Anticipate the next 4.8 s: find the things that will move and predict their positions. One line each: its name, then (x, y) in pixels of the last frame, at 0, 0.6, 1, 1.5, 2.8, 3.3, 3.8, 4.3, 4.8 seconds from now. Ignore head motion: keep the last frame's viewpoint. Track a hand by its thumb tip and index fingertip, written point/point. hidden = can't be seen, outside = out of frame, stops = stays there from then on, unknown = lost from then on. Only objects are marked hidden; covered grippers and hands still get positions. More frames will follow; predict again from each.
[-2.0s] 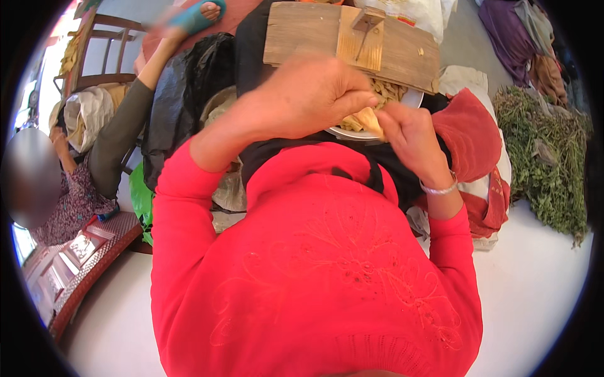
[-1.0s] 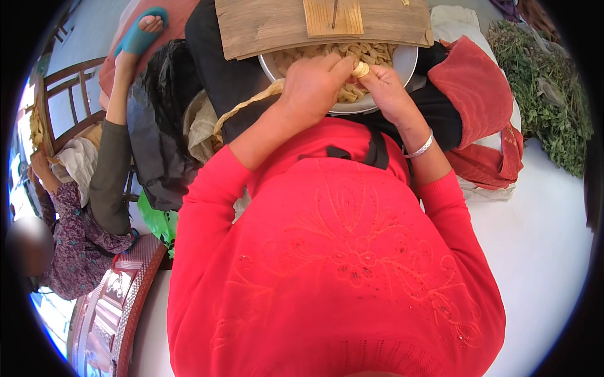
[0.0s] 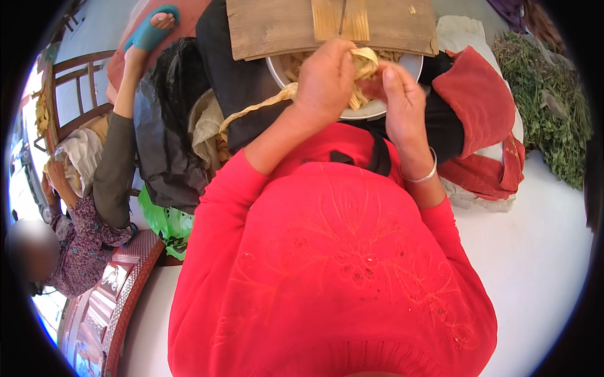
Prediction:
long pale yellow food strip: (362, 62) (395, 103) (424, 52) (368, 80) (352, 77) (343, 80) (356, 71) (339, 33) (316, 15)
left hand: (352, 58)/(354, 51) (396, 43)/(377, 44) (422, 74)/(424, 67) (359, 85)/(366, 68) (336, 87)/(335, 82) (326, 79)/(322, 76) (350, 72)/(347, 71) (324, 28)/(327, 30) (307, 13)/(302, 11)
right hand: (386, 70)/(371, 67) (383, 128)/(370, 129) (420, 49)/(419, 33) (365, 74)/(350, 79) (364, 81)/(373, 84) (370, 85)/(374, 82) (370, 61)/(365, 65) (373, 29)/(366, 30) (369, 26)/(365, 28)

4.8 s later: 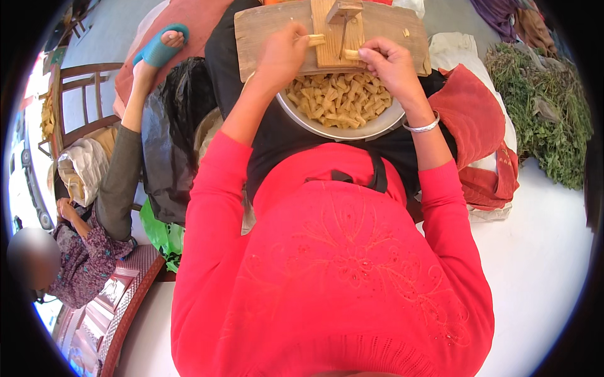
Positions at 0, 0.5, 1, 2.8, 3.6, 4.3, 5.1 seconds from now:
long pale yellow food strip: (315, 41) (339, 84) (355, 150) (354, 88) (346, 66) (318, 43) (428, 98)
left hand: (307, 39)/(302, 37) (330, 85)/(332, 84) (332, 158)/(323, 150) (351, 88)/(352, 93) (335, 66)/(336, 69) (313, 37)/(309, 38) (393, 63)/(398, 75)
right hand: (364, 50)/(360, 51) (369, 76)/(365, 62) (378, 123)/(384, 131) (363, 91)/(361, 86) (372, 63)/(367, 60) (364, 55)/(363, 50) (419, 125)/(384, 103)

